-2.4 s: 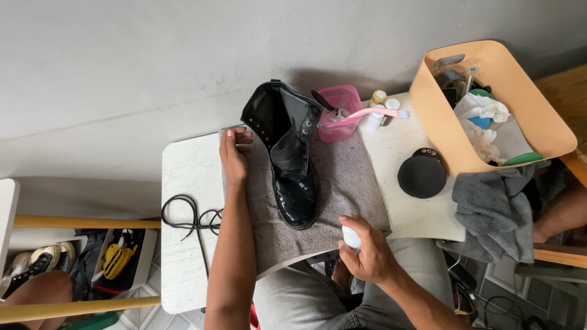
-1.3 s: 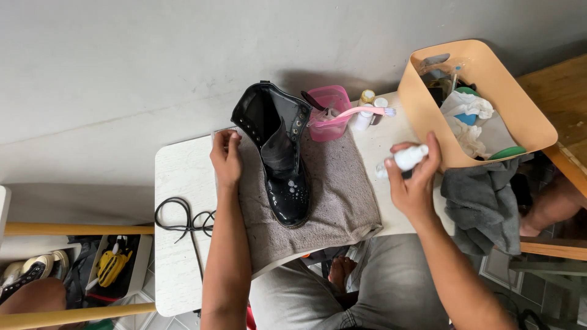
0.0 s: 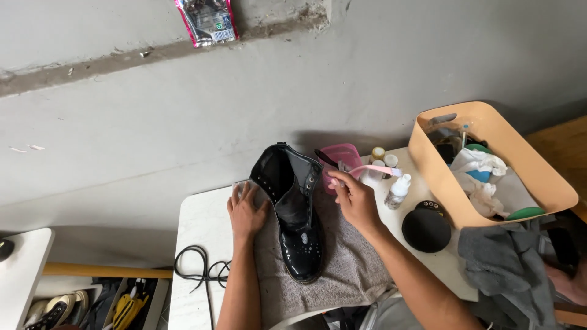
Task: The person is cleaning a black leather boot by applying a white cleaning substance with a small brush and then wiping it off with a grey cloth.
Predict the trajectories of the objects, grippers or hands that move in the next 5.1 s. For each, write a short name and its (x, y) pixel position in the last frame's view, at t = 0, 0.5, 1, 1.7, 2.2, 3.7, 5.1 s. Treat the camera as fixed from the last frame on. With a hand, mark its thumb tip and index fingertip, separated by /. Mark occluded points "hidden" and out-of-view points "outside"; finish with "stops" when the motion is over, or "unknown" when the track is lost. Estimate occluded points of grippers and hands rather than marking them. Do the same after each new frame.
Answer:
clear-handled toothbrush: (336, 180) (358, 191) (329, 251) (327, 241) (315, 251) (308, 268) (315, 283)
right hand: (335, 183)/(328, 176) (361, 204)/(352, 199) (357, 273)/(342, 256) (346, 256)/(334, 248) (337, 257)/(328, 252) (324, 267)/(333, 277) (331, 286)/(320, 281)

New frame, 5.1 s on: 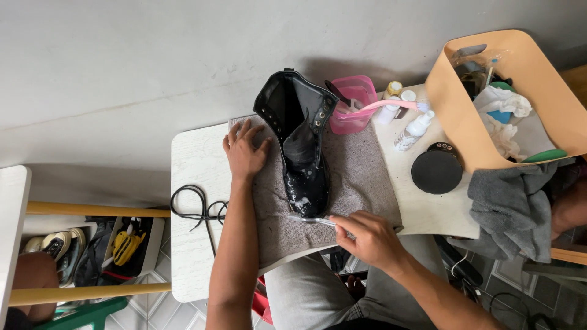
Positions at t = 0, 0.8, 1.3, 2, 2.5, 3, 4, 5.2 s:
clear-handled toothbrush: (323, 221) (316, 224) (330, 219) (340, 218) (345, 209) (344, 192) (324, 185) (306, 194)
right hand: (339, 224)/(329, 219) (330, 234)/(323, 226) (351, 223)/(343, 219) (360, 216)/(352, 213) (366, 206)/(359, 202) (363, 204)/(355, 202) (347, 186)/(341, 186) (319, 189)/(331, 199)

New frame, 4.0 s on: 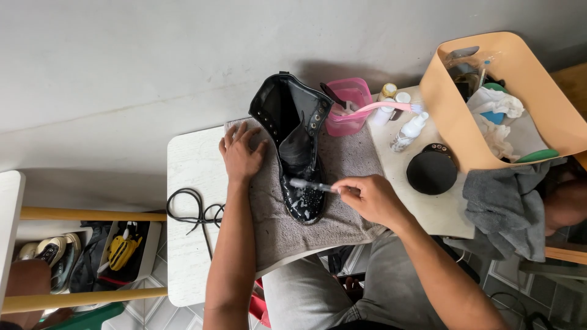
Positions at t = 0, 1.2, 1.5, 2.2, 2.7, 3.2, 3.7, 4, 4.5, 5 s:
clear-handled toothbrush: (321, 187) (303, 196) (298, 187) (316, 189) (319, 184) (316, 181) (339, 194) (330, 220) (319, 228) (338, 205)
right hand: (344, 188)/(338, 188) (316, 191)/(328, 201) (309, 182)/(322, 195) (334, 193)/(335, 199) (340, 185)/(335, 188) (338, 183)/(333, 185) (359, 210)/(349, 209) (353, 218)/(344, 215) (338, 227)/(330, 223) (360, 210)/(352, 209)

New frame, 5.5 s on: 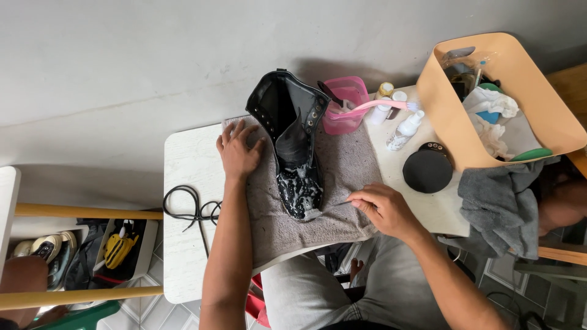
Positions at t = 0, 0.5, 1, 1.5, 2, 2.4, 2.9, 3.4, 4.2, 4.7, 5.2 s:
clear-handled toothbrush: (334, 206) (341, 193) (341, 188) (338, 180) (328, 193) (323, 201) (340, 194) (333, 208) (348, 185) (338, 195) (326, 208)
left hand: (264, 140)/(258, 129) (264, 140)/(257, 129) (264, 140)/(257, 129) (254, 137)/(249, 127) (269, 183)/(261, 161) (263, 169)/(257, 163) (264, 174)/(256, 163) stops
right hand: (354, 197)/(348, 199) (359, 184)/(356, 188) (358, 178)/(356, 182) (358, 182)/(356, 185) (351, 193)/(350, 198) (347, 194)/(344, 203) (358, 201)/(356, 205) (354, 195)/(350, 197) (365, 182)/(364, 183) (361, 191)/(362, 196) (350, 205)/(349, 210)

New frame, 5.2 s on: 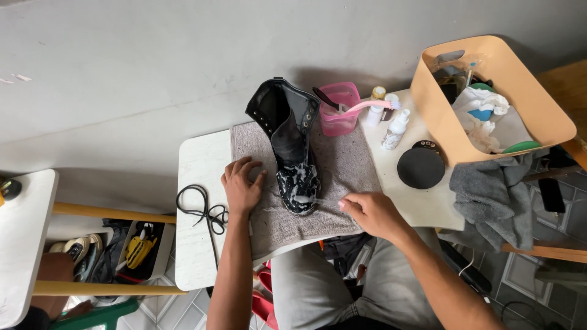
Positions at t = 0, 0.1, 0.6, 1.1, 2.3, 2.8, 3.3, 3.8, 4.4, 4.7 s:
clear-handled toothbrush: (324, 202) (329, 185) (303, 186) (294, 190) (310, 179) (305, 180) (327, 194) (331, 192) (327, 188) (333, 174)
right hand: (346, 198)/(346, 204) (344, 197)/(347, 200) (318, 181)/(324, 187) (300, 178)/(315, 192) (330, 175)/(334, 184) (324, 173)/(329, 181) (345, 186)/(352, 195) (350, 184)/(354, 191) stops

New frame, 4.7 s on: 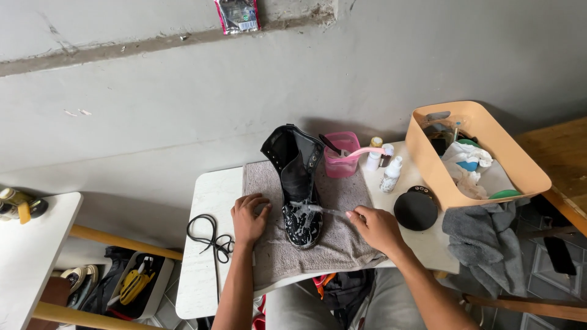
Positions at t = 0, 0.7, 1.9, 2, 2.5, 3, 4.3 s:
clear-handled toothbrush: (333, 212) (335, 231) (337, 226) (339, 216) (330, 217) (316, 222) (302, 234)
right hand: (349, 219)/(353, 228) (351, 224)/(354, 233) (354, 220)/(360, 229) (352, 220)/(358, 229) (344, 224)/(351, 234) (332, 208)/(340, 220) (314, 220)/(330, 232)

